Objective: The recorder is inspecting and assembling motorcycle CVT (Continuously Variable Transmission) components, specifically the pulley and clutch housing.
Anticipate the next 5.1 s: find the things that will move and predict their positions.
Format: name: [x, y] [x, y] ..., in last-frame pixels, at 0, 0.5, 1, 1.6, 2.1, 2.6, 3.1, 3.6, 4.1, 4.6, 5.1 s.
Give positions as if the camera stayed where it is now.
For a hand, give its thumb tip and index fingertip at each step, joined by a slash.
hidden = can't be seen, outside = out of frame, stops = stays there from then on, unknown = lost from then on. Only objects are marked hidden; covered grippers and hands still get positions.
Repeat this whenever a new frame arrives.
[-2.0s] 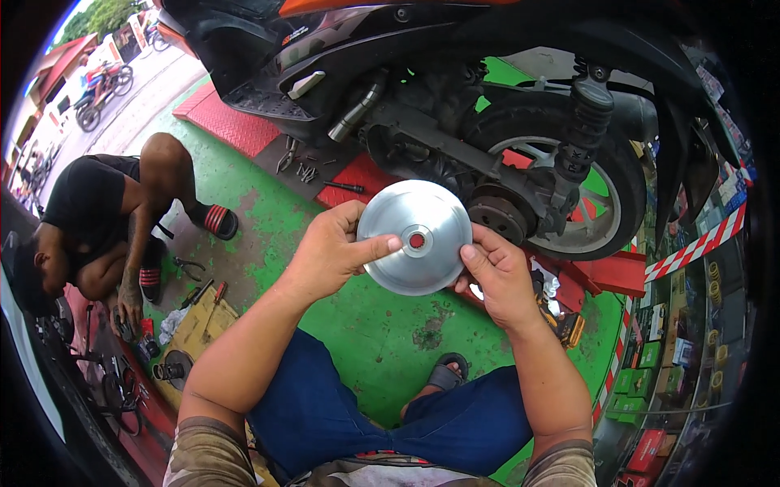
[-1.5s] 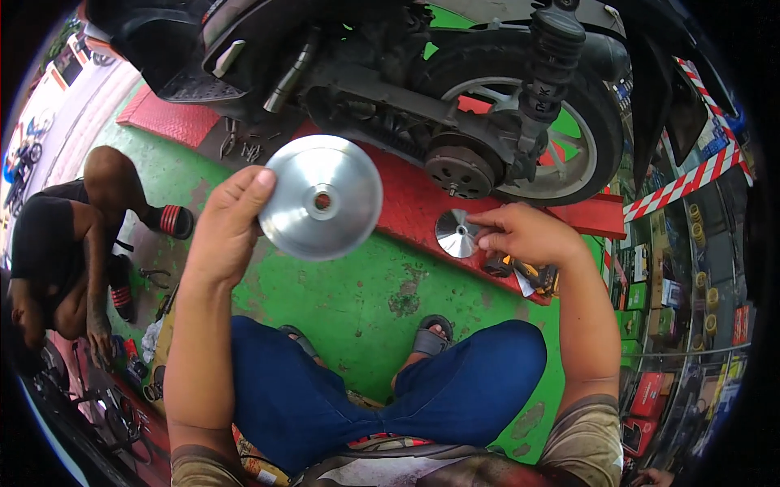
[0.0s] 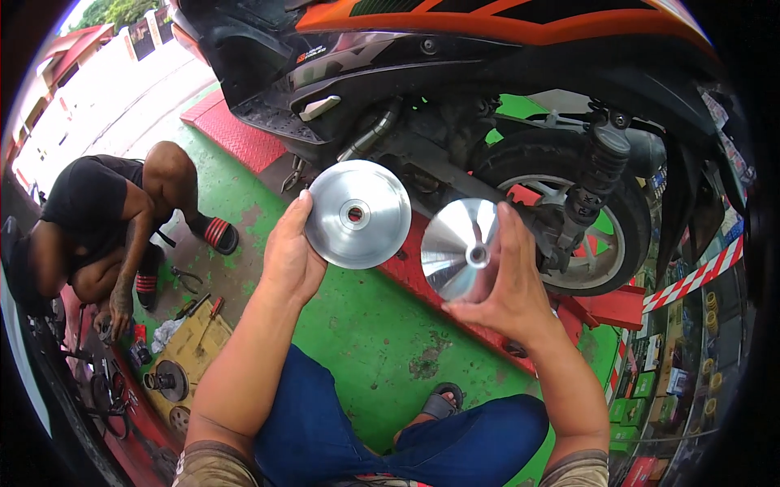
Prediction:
large silver variator pulley: [356, 214] [353, 221] [362, 226] [356, 227] [355, 228] [346, 223] [328, 216] [314, 209] [304, 235] [319, 219] [328, 212]
shiny conical pulley face: [467, 252] [458, 257] [460, 261] [464, 258] [465, 258] [453, 267] [438, 323] [487, 303] stops
left hand: [306, 191]/[336, 184] [301, 194]/[331, 188] [311, 198]/[340, 193] [306, 199]/[332, 194] [306, 198]/[328, 195] [295, 197]/[319, 193] [275, 194]/[301, 186] [261, 191]/[286, 182] [271, 222]/[284, 221] [297, 218]/[306, 217] [308, 212]/[314, 212]
right hand: [460, 306]/[503, 209] [444, 307]/[498, 221] [448, 309]/[504, 226] [450, 306]/[510, 225] [447, 306]/[509, 225] [439, 315]/[490, 230] [435, 350]/[455, 290] [475, 322]/[506, 285] [482, 325]/[494, 290] [471, 349]/[464, 335] [475, 342]/[471, 333]

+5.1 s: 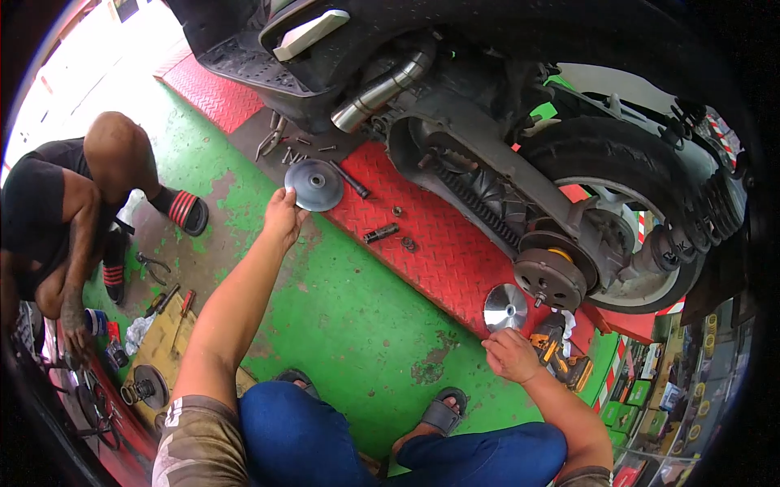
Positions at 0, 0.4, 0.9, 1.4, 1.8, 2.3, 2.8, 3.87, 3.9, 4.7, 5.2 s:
orange and black impact wrench: [557, 348] [557, 348] [557, 348] [557, 348] [557, 348] [557, 348] [549, 343] [615, 424] [619, 432] outside outside
dark deep socket: [380, 233] [380, 233] [380, 233] [380, 233] [380, 233] [380, 233] [380, 233] [554, 347] [562, 355] [471, 397] [619, 417]
perforated clutch bell housing: [548, 280] [548, 280] [548, 280] [548, 280] [550, 277] [566, 290] stops
black toothed drive belt: [473, 203] [473, 203] [473, 203] [466, 198] [463, 200] [473, 219] [469, 234] stops
left hand: [289, 185]/[298, 184] [290, 181]/[290, 191] [419, 179]/[405, 169] [434, 162]/[424, 161] [418, 155]/[409, 152] [411, 174]/[397, 168] [366, 223]/[353, 210] [565, 344]/[555, 326] [577, 354]/[567, 335] [503, 391]/[485, 399] [661, 404]/[626, 410]
right hand: [490, 354]/[487, 344] [509, 357]/[511, 343] [565, 306]/[551, 304] [583, 290]/[527, 268] [578, 286]/[531, 259] [522, 315]/[499, 309] [555, 361]/[560, 344] [587, 403]/[602, 380] [588, 404]/[604, 381] [521, 472]/[532, 447] outside

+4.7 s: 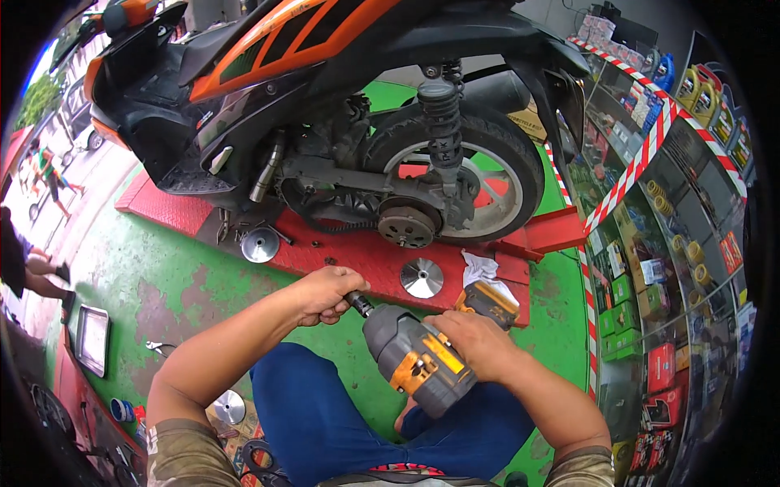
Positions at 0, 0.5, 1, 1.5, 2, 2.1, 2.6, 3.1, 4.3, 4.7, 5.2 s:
orange and black impact wrench: [424, 356] [466, 306] [410, 327] [387, 326] [390, 319] [389, 317] [385, 316] [386, 316] [381, 344] [463, 333] [474, 295]
dark deep socket: [357, 301] [388, 235] [400, 253] [397, 261] [402, 255] [400, 255] [397, 257] [397, 257] [370, 292] [427, 296] [456, 260]
small clutch nut: hidden hidden hidden hidden hidden hidden hidden hidden [401, 248] [407, 250] [393, 265]
left hand: [368, 285]/[359, 294] [391, 208]/[383, 227] [398, 225]/[412, 243] [401, 264]/[404, 279] [406, 260]/[408, 269] [402, 257]/[409, 268] [382, 213]/[394, 234] [399, 214]/[395, 229] [400, 264]/[393, 261] [408, 246]/[410, 255] [370, 285]/[359, 278]
right hand: [440, 353]/[428, 325] [445, 358]/[419, 324] [387, 342]/[396, 321] [375, 341]/[394, 317] [377, 325]/[390, 311] [379, 323]/[390, 310] [374, 331]/[396, 307] [384, 318]/[386, 309] [393, 356]/[394, 328] [476, 335]/[468, 316] [490, 301]/[484, 284]

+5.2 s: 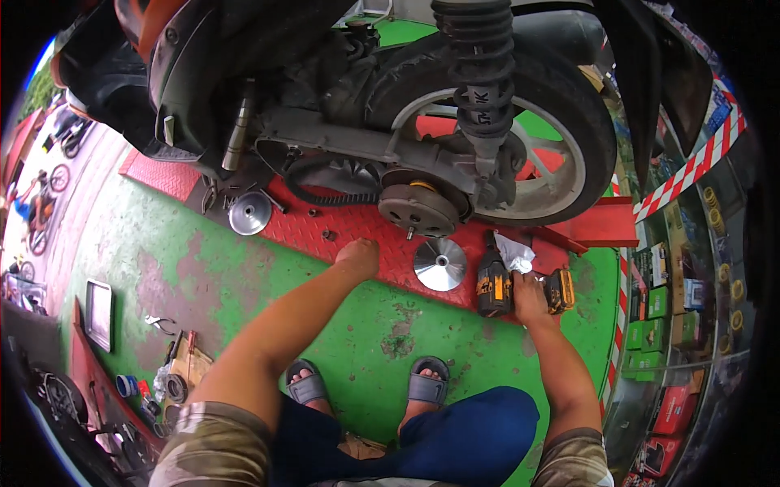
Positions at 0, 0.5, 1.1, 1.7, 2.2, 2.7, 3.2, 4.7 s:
orange and black impact wrench: [506, 287] [522, 292] [549, 301] stops
dark deep socket: [490, 240] [513, 244] hidden hidden hidden hidden hidden hidden
perforated clutch bell housing: [417, 211] [417, 211] [424, 228] [363, 269] [252, 264] [234, 320] [214, 340] [260, 327]
left hand: [383, 264]/[371, 253] [379, 225]/[369, 234] [392, 206]/[409, 218] [311, 245]/[362, 234] [173, 187]/[295, 170] [184, 237]/[289, 226] [179, 246]/[251, 242] [213, 248]/[291, 261]
right hand: [523, 298]/[520, 276] [512, 286]/[519, 259] [456, 231]/[431, 246] [451, 317]/[448, 289] [394, 426]/[411, 303] [324, 402]/[339, 256] [311, 400]/[290, 390] [356, 367]/[341, 347]

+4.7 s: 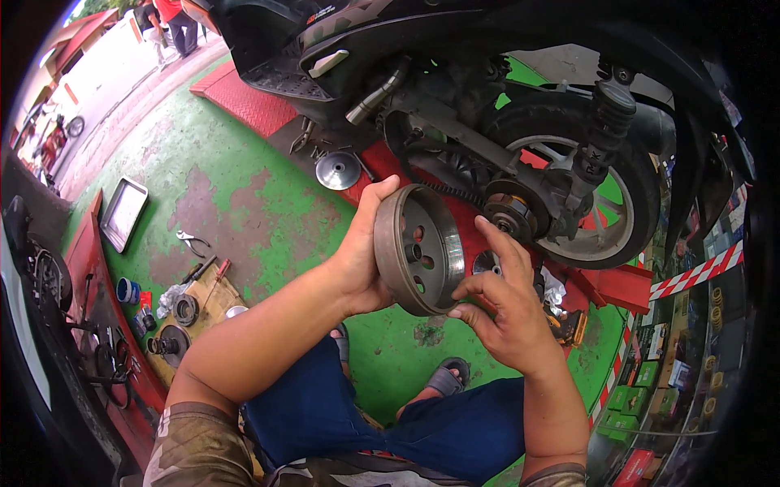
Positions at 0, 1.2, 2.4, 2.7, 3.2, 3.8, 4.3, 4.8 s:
perforated clutch bell housing: [419, 251] [430, 281] [427, 274] [417, 245] [468, 273] [557, 290] [532, 285] [552, 268]
left hand: [385, 171]/[444, 210] [414, 199]/[464, 255] [401, 194]/[460, 253] [365, 182]/[458, 207] [416, 209]/[489, 231] [447, 251]/[466, 275] [459, 294]/[443, 289] [359, 188]/[374, 174]
right hand: [459, 314]/[462, 291] [468, 282]/[468, 275] [484, 272]/[467, 273] [518, 296]/[493, 224] [513, 350]/[530, 209] [537, 363]/[548, 208] [522, 353]/[533, 210] [542, 325]/[555, 214]

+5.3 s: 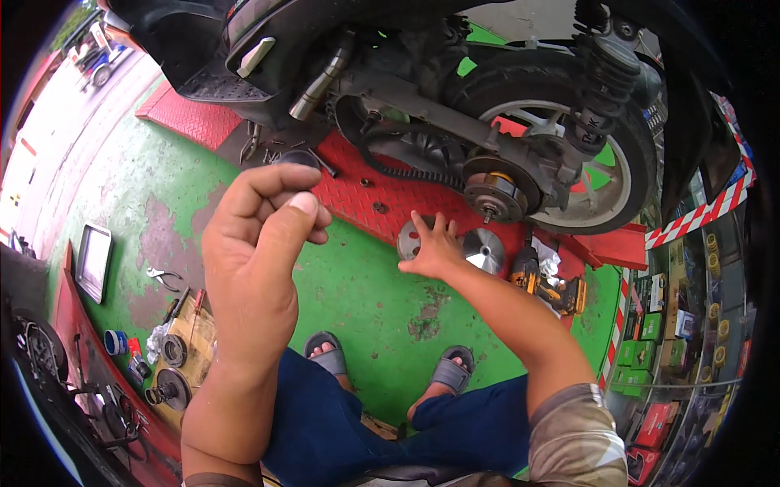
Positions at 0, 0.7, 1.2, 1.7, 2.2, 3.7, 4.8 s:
perforated clutch bell housing: [420, 241] [433, 223] stops
black toothed drive belt: [406, 173] [406, 173] [407, 169] [420, 163] [392, 198] [486, 274] [494, 286]
clutch and driven pulley assembly: [498, 191] [498, 191] [501, 191] [496, 207] [470, 248] [610, 386] [624, 373]
left hand: [298, 198]/[310, 172] [389, 161]/[368, 148] [374, 159]/[356, 139] [369, 148]/[359, 140] [323, 191]/[322, 176] [484, 332]/[481, 281] [477, 344]/[492, 282]
right hand: [407, 270]/[419, 212] [503, 222]/[476, 220] [528, 203]/[484, 194] [519, 222]/[485, 209] [474, 254]/[470, 254] [571, 310]/[509, 269] [588, 310]/[530, 269]

